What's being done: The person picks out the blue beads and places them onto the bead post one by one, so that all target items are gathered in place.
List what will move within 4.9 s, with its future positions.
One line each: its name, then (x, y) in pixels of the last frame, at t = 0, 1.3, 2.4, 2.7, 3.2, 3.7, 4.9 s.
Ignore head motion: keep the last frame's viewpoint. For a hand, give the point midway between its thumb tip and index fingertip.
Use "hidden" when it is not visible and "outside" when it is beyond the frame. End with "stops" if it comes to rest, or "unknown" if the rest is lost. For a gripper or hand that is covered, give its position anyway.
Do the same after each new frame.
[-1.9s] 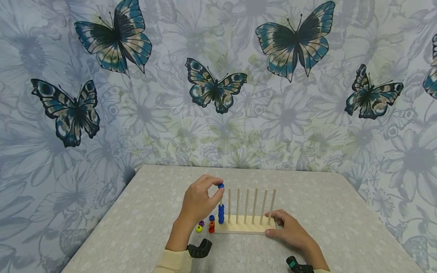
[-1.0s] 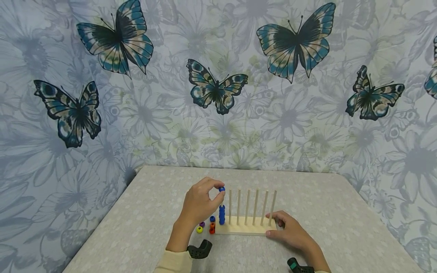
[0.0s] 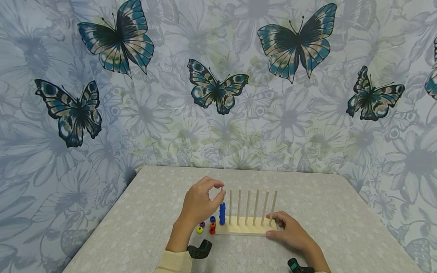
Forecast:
left hand: (218, 189) (207, 199) (207, 217) stops

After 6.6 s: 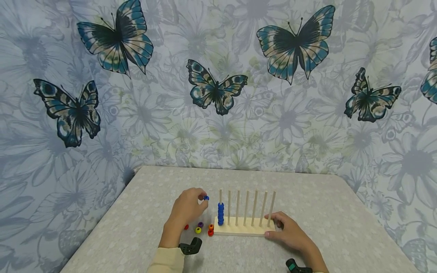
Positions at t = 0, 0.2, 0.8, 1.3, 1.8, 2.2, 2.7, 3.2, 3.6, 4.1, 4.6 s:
blue bead: (206, 198) (205, 194) (205, 186) (207, 182) (210, 181) (214, 183) (219, 186) (221, 187) stops
left hand: (202, 200) (200, 195) (200, 187) (203, 183) (205, 182) (208, 184) (213, 187) (215, 187) stops

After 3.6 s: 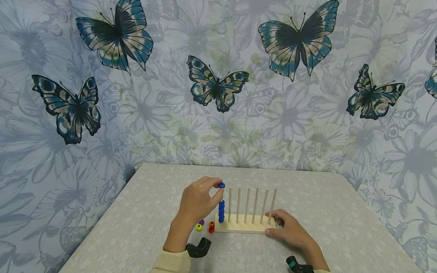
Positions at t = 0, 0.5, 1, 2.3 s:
blue bead: (222, 185) (221, 186) (221, 187) (221, 199)

